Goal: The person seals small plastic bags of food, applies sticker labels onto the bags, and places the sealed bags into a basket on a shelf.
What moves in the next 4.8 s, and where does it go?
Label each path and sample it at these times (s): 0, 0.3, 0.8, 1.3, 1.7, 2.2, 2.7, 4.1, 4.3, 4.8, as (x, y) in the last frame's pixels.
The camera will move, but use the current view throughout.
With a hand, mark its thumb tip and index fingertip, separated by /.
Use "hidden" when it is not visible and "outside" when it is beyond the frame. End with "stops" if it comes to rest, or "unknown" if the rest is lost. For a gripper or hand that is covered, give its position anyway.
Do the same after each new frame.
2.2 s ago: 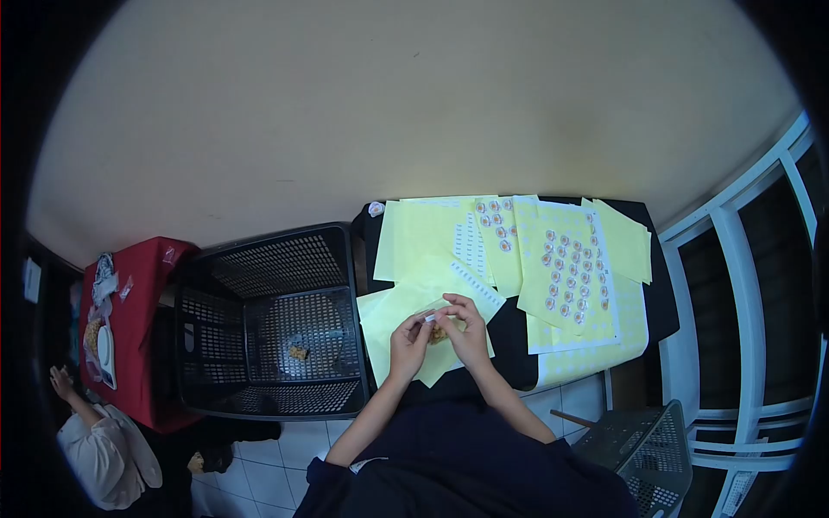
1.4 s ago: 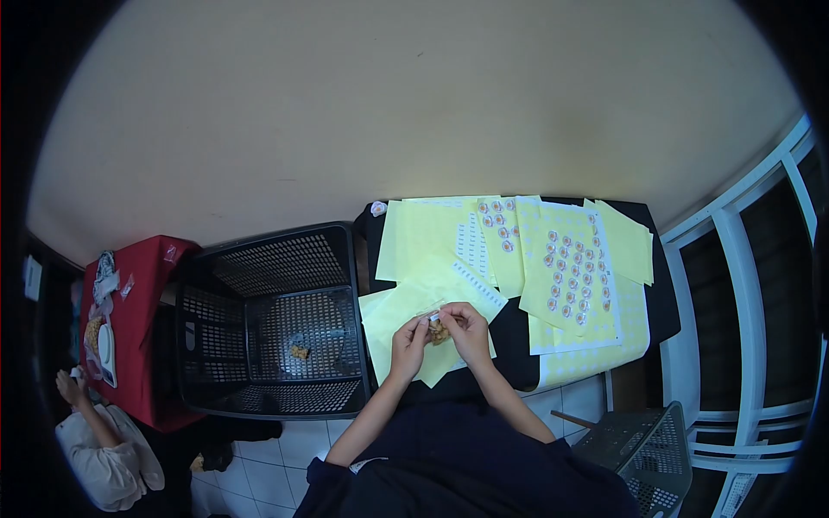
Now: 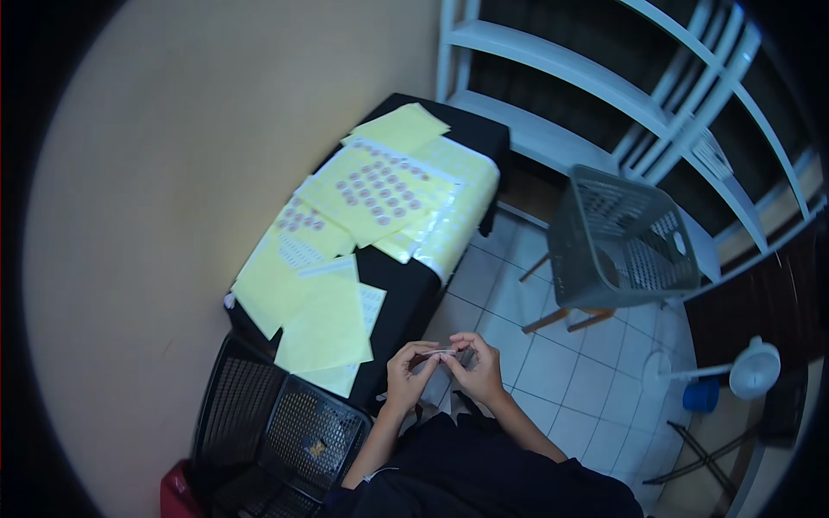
small clear bag of snacks: (440, 355) (513, 365) (656, 382) (689, 347) (718, 277) (747, 171) (701, 141) (694, 138) (700, 139) hidden
left hand: (434, 355)/(436, 349) (506, 369)/(506, 365) (654, 376)/(653, 373) (692, 341)/(692, 340) (697, 263)/(697, 263) (681, 239)/(676, 228) (686, 257)/(681, 251) (684, 267)/(679, 262) (686, 268)/(681, 263) (676, 320)/(672, 317)
right hand: (446, 356)/(456, 336) (518, 369)/(526, 349) (661, 381)/(668, 372) (694, 350)/(694, 347) (724, 281)/(724, 281) (751, 171)/(749, 172) (703, 136)/(700, 136) (695, 145)/(694, 135) (704, 141)/(705, 131) (705, 237)/(705, 236)

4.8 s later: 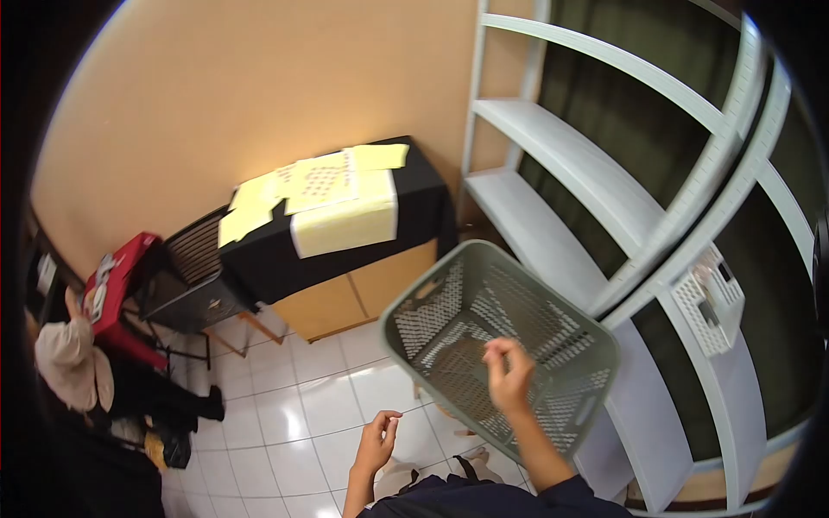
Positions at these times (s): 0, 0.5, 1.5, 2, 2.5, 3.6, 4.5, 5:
small clear bag of snacks: hidden hidden (213, 301) (213, 301) (219, 307) (211, 258) (216, 202) (227, 210)
left hand: (396, 422)/(398, 417) (261, 442)/(243, 428) (182, 272)/(180, 270) (210, 302)/(209, 306) (217, 302)/(210, 302) (203, 250)/(204, 252) (210, 173)/(207, 170) (220, 199)/(220, 197)
right hand: (492, 350)/(490, 348) (294, 383)/(287, 376) (252, 241)/(268, 253) (258, 238)/(265, 244) (259, 238)/(271, 250) (255, 249)/(266, 265) (221, 180)/(221, 183) (241, 235)/(237, 226)

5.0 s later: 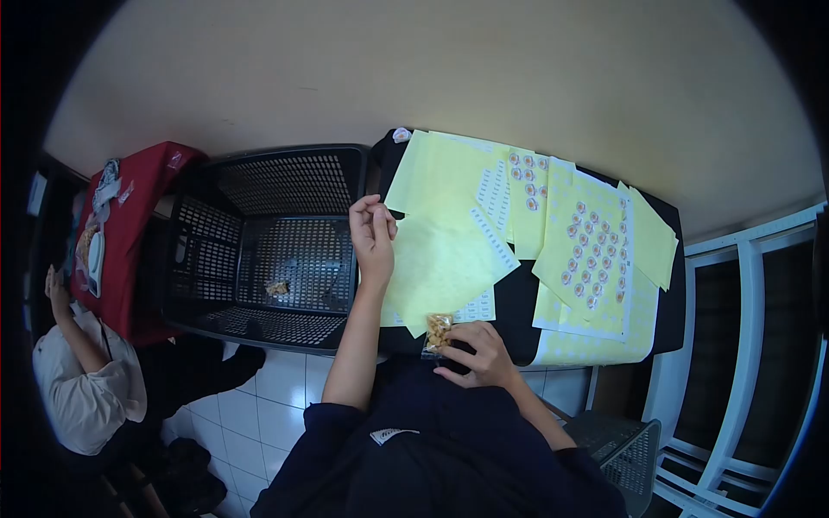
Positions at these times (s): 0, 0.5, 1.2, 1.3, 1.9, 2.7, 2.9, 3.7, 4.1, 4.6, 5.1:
small clear bag of snacks: (438, 333) (429, 318) (398, 310) (394, 307) (395, 292) (393, 304) (392, 316) (444, 343) (441, 284) (441, 263) (441, 262)
left hand: (383, 209)/(380, 198) (399, 287)/(405, 272) (398, 288)/(399, 277) (398, 286)/(399, 277) (397, 272)/(395, 265) (403, 284)/(400, 273) (401, 289)/(398, 284) (427, 312)/(421, 308) (437, 261)/(444, 267) (429, 240)/(435, 247) (431, 240)/(438, 246)
right hand: (445, 365)/(444, 350) (443, 328)/(443, 323) (425, 285)/(426, 275) (424, 284)/(425, 273) (420, 274)/(422, 267) (415, 285)/(416, 279) (415, 294)/(416, 289) (457, 326)/(459, 322) (472, 268)/(467, 262) (475, 221)/(492, 200) (473, 214)/(479, 201)

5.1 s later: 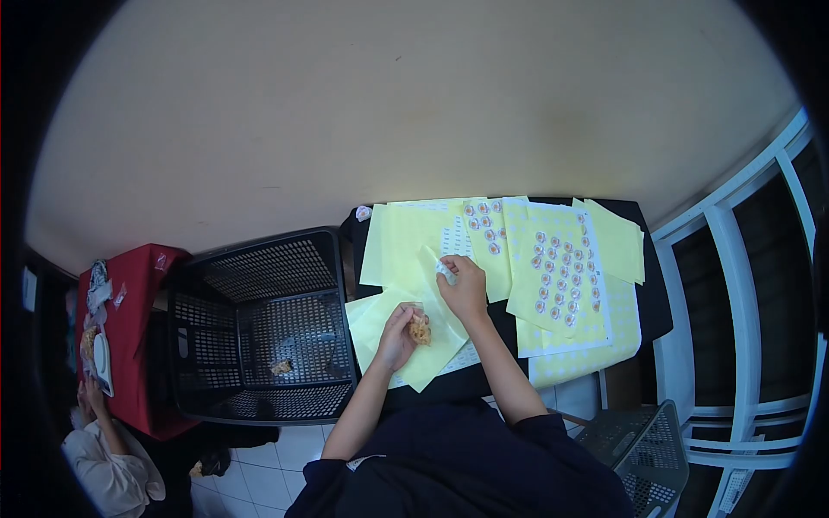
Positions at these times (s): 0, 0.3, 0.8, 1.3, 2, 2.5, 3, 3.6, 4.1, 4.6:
small clear bag of snacks: (420, 329) (425, 323) (431, 315) (432, 317) (431, 320) (439, 342) (448, 400) (534, 517) outside outside
small white sticker label: (443, 269) (451, 272) (434, 297) (426, 303) (426, 307) (438, 328) (451, 386) (540, 512) outside hidden
left hand: (408, 308)/(416, 311) (414, 307)/(423, 308) (410, 304)/(424, 302) (410, 304)/(423, 302) (416, 307)/(426, 305) (426, 326)/(437, 324) (445, 384)/(453, 383) (536, 505)/(537, 504) outside outside
right hand: (440, 275)/(443, 262) (445, 269)/(447, 266) (443, 295)/(443, 291) (434, 303)/(435, 300) (432, 305)/(436, 303) (448, 329)/(469, 308) (463, 395)/(492, 377) outside/(563, 516) outside outside

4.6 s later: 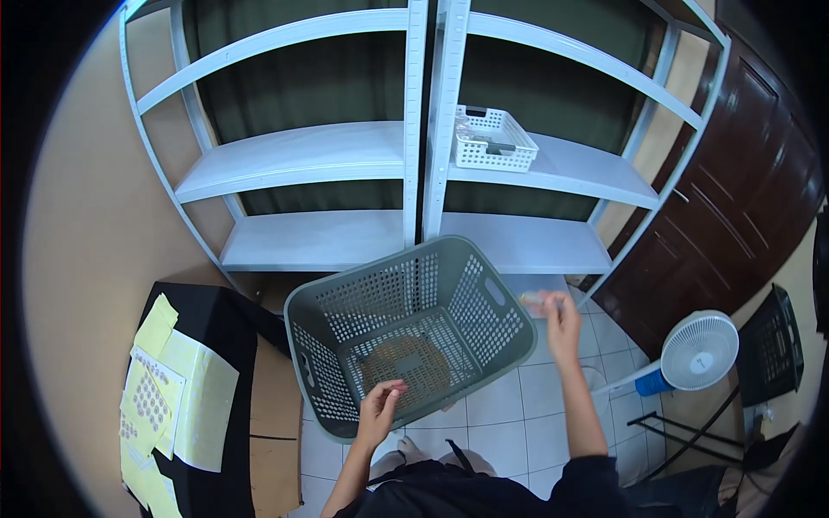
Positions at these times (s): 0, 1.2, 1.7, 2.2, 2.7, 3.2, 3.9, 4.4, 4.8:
small clear bag of snacks: (535, 304) (466, 137) (468, 138) (468, 140) (465, 140) (468, 136) (464, 139) (469, 139) hidden
left hand: (395, 392)/(402, 383) (386, 407)/(381, 402) (396, 404)/(389, 399) (402, 404)/(394, 400) (403, 403)/(394, 397) (404, 402)/(394, 395) (406, 394)/(398, 390) (406, 394)/(397, 389) (370, 447)/(363, 439)
right hand: (551, 298)/(546, 298) (468, 141)/(465, 140) (469, 145)/(469, 137) (468, 145)/(472, 135) (464, 148)/(462, 146) (465, 142)/(460, 150) (466, 143)/(469, 139) (478, 128)/(483, 124) (373, 235)/(372, 236)

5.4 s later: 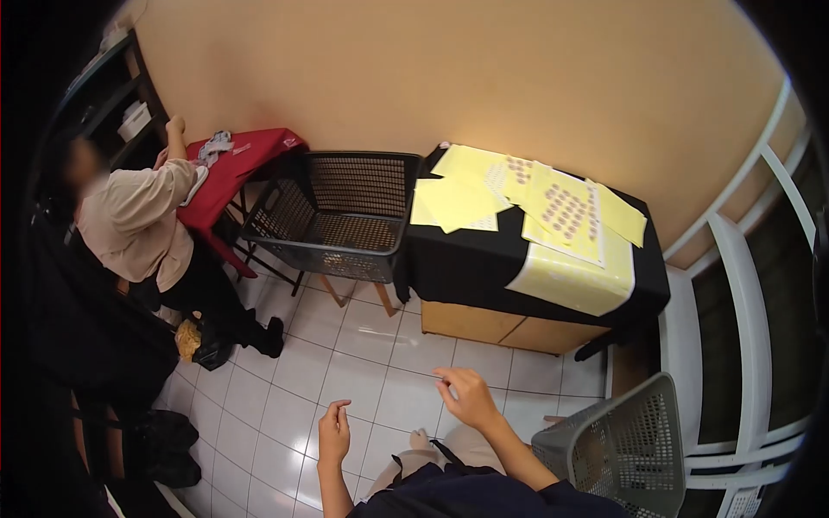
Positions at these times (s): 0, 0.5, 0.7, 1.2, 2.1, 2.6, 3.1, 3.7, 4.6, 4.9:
small clear bag of snacks: hidden (330, 244) (330, 244) (325, 248) (324, 234) (339, 146) (409, 124) (436, 108) (458, 120) (457, 122)
left hand: (342, 410)/(348, 405) (331, 272)/(335, 268) (318, 250)/(318, 244) (282, 263)/(280, 260) (275, 288)/(274, 288) (336, 151)/(334, 145) (402, 130)/(405, 126) (432, 106)/(433, 99) (452, 113)/(451, 112) (450, 118)/(448, 115)
right hand: (439, 388)/(436, 379) (403, 258)/(401, 250) (360, 212)/(358, 206) (326, 241)/(321, 242) (320, 229)/(320, 229) (344, 135)/(342, 131) (418, 112)/(418, 96) (447, 102)/(448, 103) (465, 112)/(466, 112) (465, 113)/(467, 114)

